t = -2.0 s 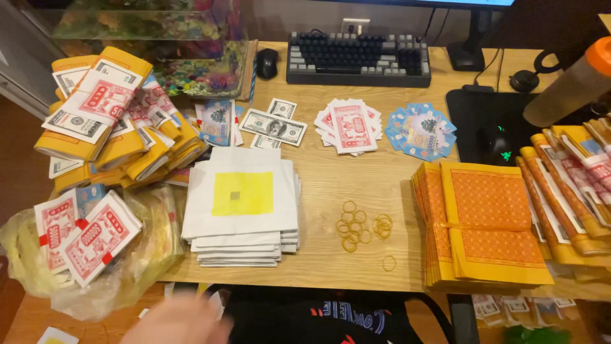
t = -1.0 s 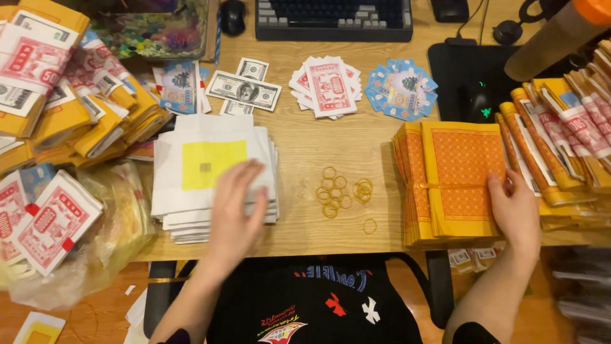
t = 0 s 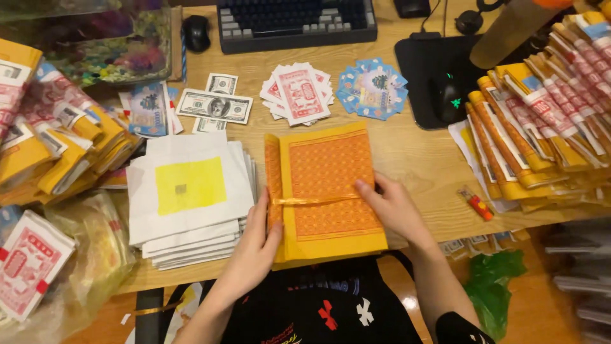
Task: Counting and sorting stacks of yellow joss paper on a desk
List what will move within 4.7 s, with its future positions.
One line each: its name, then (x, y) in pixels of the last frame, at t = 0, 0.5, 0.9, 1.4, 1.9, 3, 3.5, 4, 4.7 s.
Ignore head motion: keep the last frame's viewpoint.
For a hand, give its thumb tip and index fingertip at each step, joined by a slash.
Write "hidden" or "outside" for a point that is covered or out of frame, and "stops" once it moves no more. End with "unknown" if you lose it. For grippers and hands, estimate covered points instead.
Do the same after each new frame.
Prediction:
tied bundle of yellow joss paper: (323, 196) (302, 198) (299, 207) stops
thin stack of yellow joss paper: hidden hidden (323, 186) (326, 185) (324, 189) (322, 203) (309, 151) (310, 152) (312, 139)
left hand: (278, 223)/(265, 190) (287, 234)/(276, 215) (289, 254)/(294, 240) (289, 241)/(306, 217) (292, 227)/(319, 223) (282, 167)/(282, 151) (322, 206)/(299, 164) (313, 183)/(294, 142) (303, 173)/(301, 136)
right hand: (359, 183)/(353, 183) (352, 182)/(349, 180) (355, 179)/(356, 186) (358, 178)/(354, 169) (354, 178)/(350, 164) (348, 212)/(342, 194) (300, 213)/(305, 182) (321, 190)/(315, 150) (309, 180)/(332, 113)

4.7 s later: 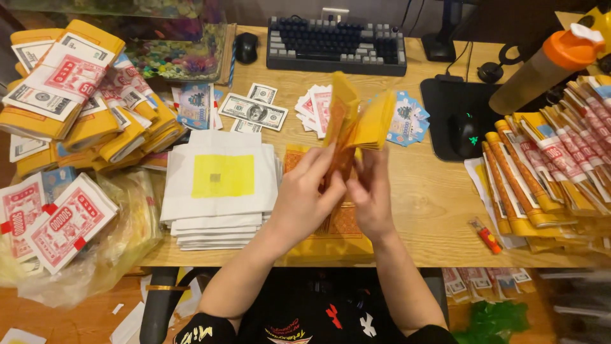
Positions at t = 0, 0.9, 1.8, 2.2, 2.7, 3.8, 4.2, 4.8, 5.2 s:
thin stack of yellow joss paper: hidden hidden hidden hidden hidden hidden hidden (434, 182) (427, 233)
thin stack of yellow joss paper: (351, 143) (340, 165) (335, 170) (336, 171) (339, 170) (339, 173) (338, 173) (278, 172) (263, 165)
left hand: (338, 171)/(342, 140) (343, 167)/(339, 139) (346, 182)/(338, 148) (341, 180)/(335, 149) (350, 182)/(339, 146) (348, 184)/(337, 150) (343, 181)/(334, 150) (253, 166)/(253, 138) (240, 158)/(248, 137)
right hand: (344, 178)/(370, 125) (331, 190)/(363, 129) (341, 201)/(366, 142) (349, 198)/(357, 146) (349, 196)/(361, 144) (356, 193)/(358, 147) (351, 193)/(353, 145) (478, 182)/(476, 156) (476, 194)/(478, 181)

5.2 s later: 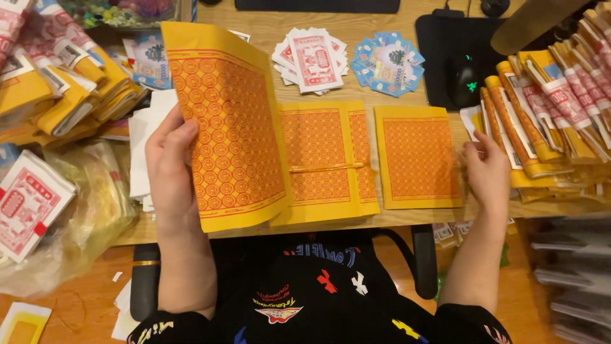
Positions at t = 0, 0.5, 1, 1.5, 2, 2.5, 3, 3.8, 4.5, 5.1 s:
red lighter: hidden hidden (313, 159) (316, 157) (321, 154) (321, 154) (321, 154) (298, 172) (170, 156) (170, 156)
thin stack of yellow joss paper: (231, 129) (219, 124) (168, 118) (355, 124) (423, 149) stops
left hand: (196, 123)/(206, 96) (199, 127)/(196, 92) (166, 146)/(128, 113) (356, 201)/(375, 191) (321, 188)/(335, 166) (315, 191)/(326, 162) (313, 184)/(321, 156) (302, 181)/(297, 149) (295, 209)/(296, 182) (311, 197)/(316, 187)
right hand: (470, 146)/(473, 131) (451, 161)/(452, 147) (308, 169)/(303, 149) (401, 134)/(408, 120) (451, 155)/(452, 149) (475, 157)/(480, 139) (466, 146)/(479, 135) (309, 177)/(301, 159) (364, 190)/(354, 174) (364, 198)/(358, 173)

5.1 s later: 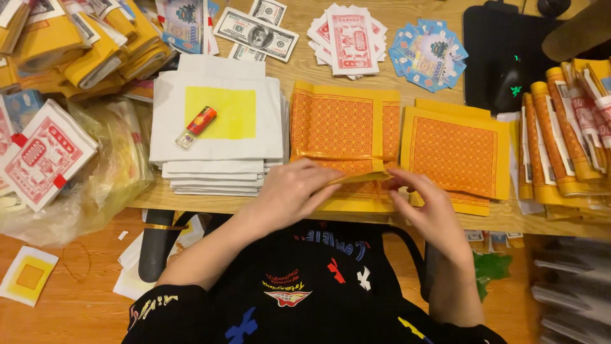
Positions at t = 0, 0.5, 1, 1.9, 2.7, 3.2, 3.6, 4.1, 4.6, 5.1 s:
thin stack of yellow joss paper: hidden hidden hidden hidden hidden hidden hidden hidden (472, 142) (465, 155)
thin stack of yellow joss paper: (336, 143) (386, 192) (330, 147) (335, 151) (334, 153) (332, 154) (332, 153) (333, 148) (297, 140) (305, 137)
left hand: (337, 188)/(342, 179) (328, 253)/(342, 191) (349, 148)/(346, 142) (360, 150)/(351, 105) (348, 146)/(346, 109) (353, 148)/(343, 110) (355, 147)/(342, 110) (353, 153)/(338, 112) (283, 125)/(282, 96) (289, 126)/(287, 97)
right hand: (389, 196)/(386, 169) (422, 197)/(402, 186) (340, 177)/(363, 115) (359, 176)/(376, 115) (360, 175)/(371, 114) (360, 175)/(369, 114) (353, 175)/(365, 112) (352, 173)/(366, 113) (528, 157)/(520, 144) (496, 153)/(507, 140)

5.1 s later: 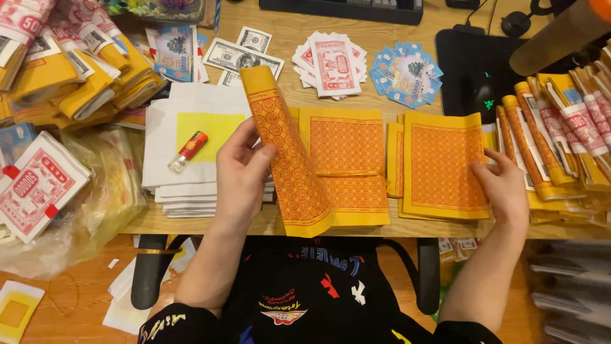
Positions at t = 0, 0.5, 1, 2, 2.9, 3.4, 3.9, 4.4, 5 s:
thin stack of yellow joss paper: (445, 165) (434, 212) stops
thin stack of yellow joss paper: (286, 155) (344, 174) (404, 166) (432, 163) stops
thin stack of yellow joss paper: hidden hidden hidden (340, 163) (373, 140) (358, 137) (330, 143) (318, 158) (315, 157)
left hand: (275, 145)/(273, 118) (378, 223)/(399, 215) (355, 209)/(390, 193) (325, 206)/(320, 200) (347, 182)/(347, 157) (351, 173)/(351, 143) (336, 159)/(333, 136) (349, 172)/(336, 130) (349, 168)/(337, 130)
right hand: (474, 162)/(483, 149) (406, 194)/(402, 176) (460, 176)/(469, 154) (412, 196)/(405, 174) (402, 174)/(402, 156) (336, 175)/(381, 129) (330, 191)/(369, 134) (350, 192)/(377, 134) (351, 188)/(371, 133)

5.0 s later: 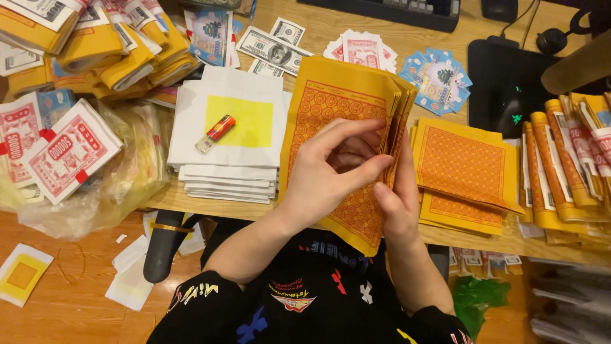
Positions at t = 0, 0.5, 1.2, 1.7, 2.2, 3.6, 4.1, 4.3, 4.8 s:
thin stack of yellow joss paper: hidden hidden hidden (473, 158) (468, 173) (464, 211) stops
thin stack of yellow joss paper: (349, 148) (363, 139) (368, 130) (313, 137) (317, 140) (482, 168) (477, 166) stops
left hand: (388, 161)/(379, 122) (385, 155)/(384, 115) (372, 149)/(369, 115) (303, 123)/(294, 99) (310, 121)/(299, 97) (360, 226)/(374, 204) (340, 225)/(358, 194) (339, 218)/(348, 197) (351, 204)/(353, 201)
right hand: (380, 184)/(406, 132) (372, 182)/(400, 127) (372, 182)/(400, 138) (514, 144)/(539, 120) (502, 164)/(513, 147) (527, 178)/(527, 171) (520, 180)/(532, 171) (526, 179)/(571, 164) (393, 220)/(386, 173)

